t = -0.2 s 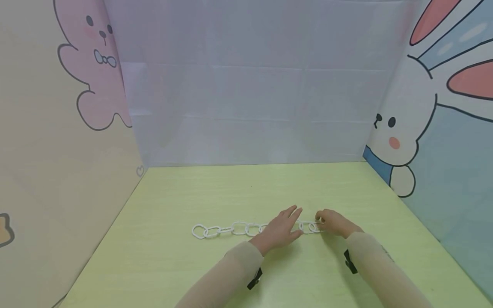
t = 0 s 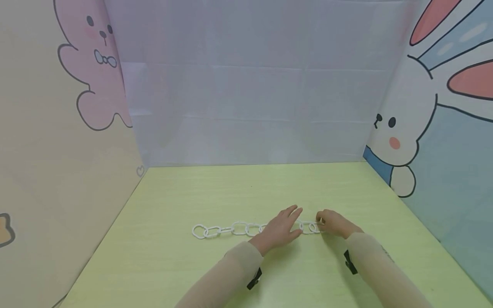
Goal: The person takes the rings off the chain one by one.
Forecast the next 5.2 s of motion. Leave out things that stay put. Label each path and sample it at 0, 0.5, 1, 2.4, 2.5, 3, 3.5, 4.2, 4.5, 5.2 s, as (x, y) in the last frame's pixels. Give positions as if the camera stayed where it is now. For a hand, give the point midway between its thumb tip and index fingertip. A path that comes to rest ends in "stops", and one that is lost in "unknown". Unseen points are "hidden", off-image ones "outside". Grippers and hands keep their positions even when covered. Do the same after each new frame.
white plastic ring: (318, 228) (318, 231) (318, 232) (312, 215) (312, 215) (308, 212) (303, 209) (301, 207) stops
white plastic ring: (307, 228) (308, 230) (308, 232) (306, 224) (305, 223) (302, 220) (297, 218) (295, 216) (295, 215) (291, 213)
left hand: (301, 219) (301, 221) (302, 223) (299, 218) (299, 218) (298, 218) (295, 216) (293, 213) (293, 213) (291, 210)
right hand: (316, 226) (319, 228) (319, 229) (312, 213) (312, 212) (308, 209) (305, 207) (303, 205) stops

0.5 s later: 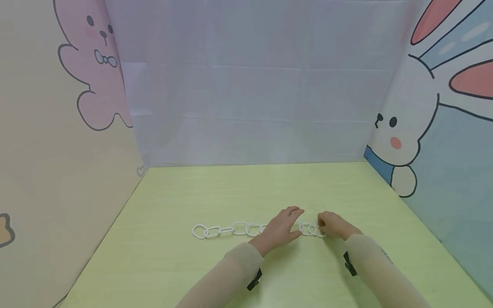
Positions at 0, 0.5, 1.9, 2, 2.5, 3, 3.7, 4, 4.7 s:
white plastic ring: (318, 231) (319, 233) (313, 215) (312, 215) (308, 212) (303, 209) (301, 208) stops
white plastic ring: (308, 230) (308, 232) (307, 224) (306, 223) (303, 220) (297, 218) (296, 216) (295, 215) (291, 213)
left hand: (302, 221) (302, 223) (299, 218) (299, 219) (298, 218) (295, 216) (294, 213) (294, 213) (291, 210)
right hand: (319, 228) (320, 229) (313, 213) (313, 212) (308, 209) (306, 207) (303, 205) stops

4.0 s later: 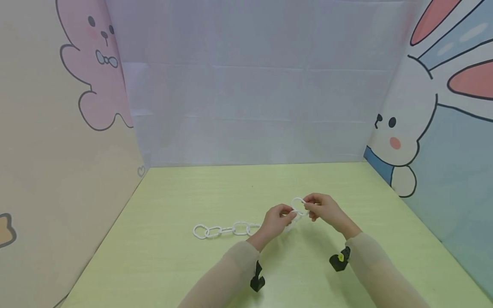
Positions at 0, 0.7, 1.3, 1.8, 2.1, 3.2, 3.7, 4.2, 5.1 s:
left hand: (294, 212) (292, 210) (289, 208) stops
right hand: (303, 204) (302, 204) (303, 205) (302, 207) (301, 207) (298, 209) (298, 209) (296, 212) (295, 213)

